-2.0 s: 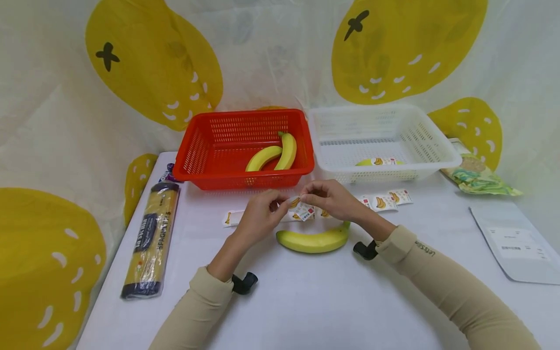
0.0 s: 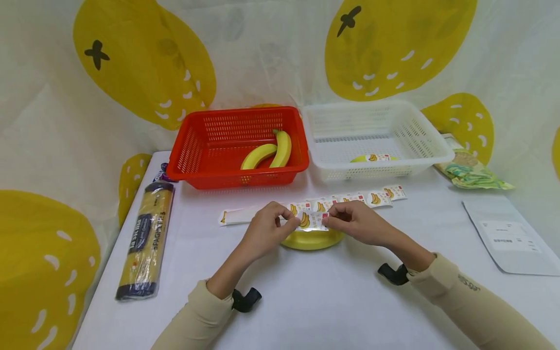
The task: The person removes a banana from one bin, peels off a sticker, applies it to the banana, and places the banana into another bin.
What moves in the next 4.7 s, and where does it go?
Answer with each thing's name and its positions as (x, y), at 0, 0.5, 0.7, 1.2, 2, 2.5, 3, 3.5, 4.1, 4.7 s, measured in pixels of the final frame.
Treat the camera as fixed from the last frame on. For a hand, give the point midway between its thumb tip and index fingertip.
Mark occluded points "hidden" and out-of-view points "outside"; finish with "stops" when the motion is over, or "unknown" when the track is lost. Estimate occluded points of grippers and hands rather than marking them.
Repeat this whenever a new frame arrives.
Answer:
yellow banana: (310, 240) (310, 240) (310, 240) (311, 242) (311, 242) (315, 240) (314, 241) (314, 239) (319, 223) (362, 131)
white banana sticker: (312, 222) (313, 234) (312, 235) (311, 235) (311, 237) (312, 237) (311, 237) (311, 237) (316, 223) (360, 129)
left hand: (302, 224) (301, 240) (301, 241) (310, 234) (311, 240) (311, 241) (310, 243) (310, 243) (313, 227) (354, 135)
right hand: (336, 228) (334, 239) (333, 239) (325, 237) (325, 240) (340, 220) unknown

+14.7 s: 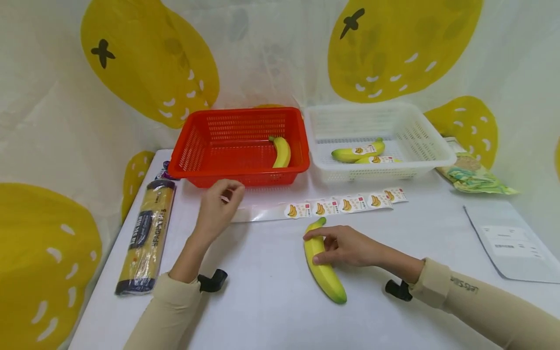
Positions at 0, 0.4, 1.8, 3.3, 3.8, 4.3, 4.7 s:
white banana sticker: (298, 210) (298, 210) (299, 203) (303, 206) (307, 205) (310, 201) (312, 200)
left hand: (246, 189) (286, 209) (289, 200) (295, 203) (291, 204) stops
right hand: (315, 252) (314, 252) (316, 243) (308, 201) (310, 200) (315, 196) (319, 194)

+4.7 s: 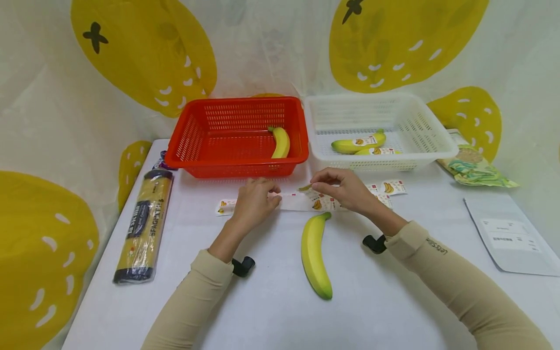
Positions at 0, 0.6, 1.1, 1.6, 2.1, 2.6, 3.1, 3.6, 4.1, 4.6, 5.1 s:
white banana sticker: (311, 193) (315, 198) (315, 203) (313, 201) (316, 211) (315, 234) (316, 245) (312, 245) (312, 248) (310, 249) (307, 248)
left hand: (285, 196) (307, 187) (309, 196) (306, 195) (311, 202) (318, 222) (318, 235) (313, 233) (317, 243) (318, 246) (321, 252)
right hand: (318, 187) (322, 189) (322, 195) (334, 201) (332, 224) (331, 251) (331, 265) (328, 265) (324, 258) (325, 263) (365, 214)

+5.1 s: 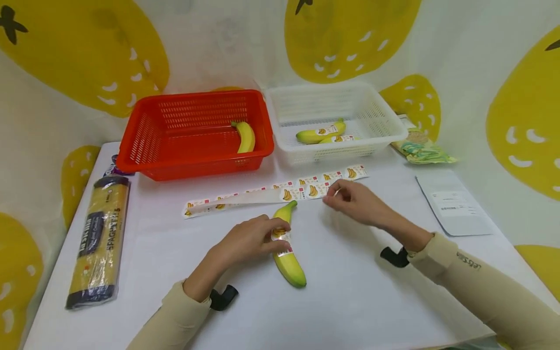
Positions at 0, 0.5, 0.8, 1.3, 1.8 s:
white banana sticker: (281, 240) (282, 236) (277, 233) (278, 233) (279, 226)
left hand: (294, 242) (294, 239) (287, 230) (286, 229) (286, 223)
right hand: (333, 201) (404, 126) (408, 129) (403, 128) (403, 129)

